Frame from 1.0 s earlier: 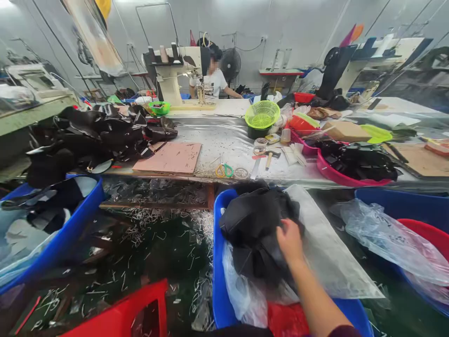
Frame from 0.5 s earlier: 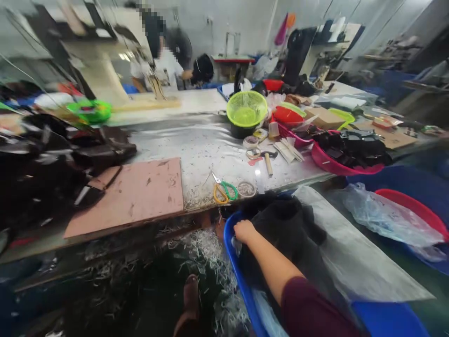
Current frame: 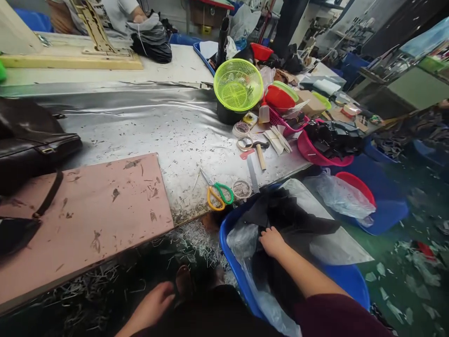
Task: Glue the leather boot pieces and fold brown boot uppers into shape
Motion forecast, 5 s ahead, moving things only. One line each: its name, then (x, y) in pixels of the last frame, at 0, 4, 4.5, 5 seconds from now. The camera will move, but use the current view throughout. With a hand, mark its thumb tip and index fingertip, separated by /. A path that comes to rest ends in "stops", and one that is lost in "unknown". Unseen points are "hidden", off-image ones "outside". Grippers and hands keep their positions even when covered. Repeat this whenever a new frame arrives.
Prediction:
dark grey fabric pieces: (289, 227) (261, 212) stops
translucent white plastic bag: (247, 260) hidden (270, 283) (315, 304)
banded bundle of brown leather strips: hidden hidden (364, 325) outside

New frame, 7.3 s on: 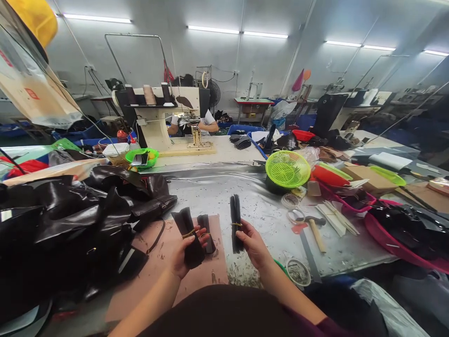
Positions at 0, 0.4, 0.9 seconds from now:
banded bundle of brown leather strips: (188, 237) (222, 245) (235, 223)
left hand: (195, 235)/(199, 226) (216, 234)/(218, 238) (231, 238)/(230, 222)
right hand: (238, 229)/(238, 216) (220, 253)/(217, 235) (234, 229)/(231, 219)

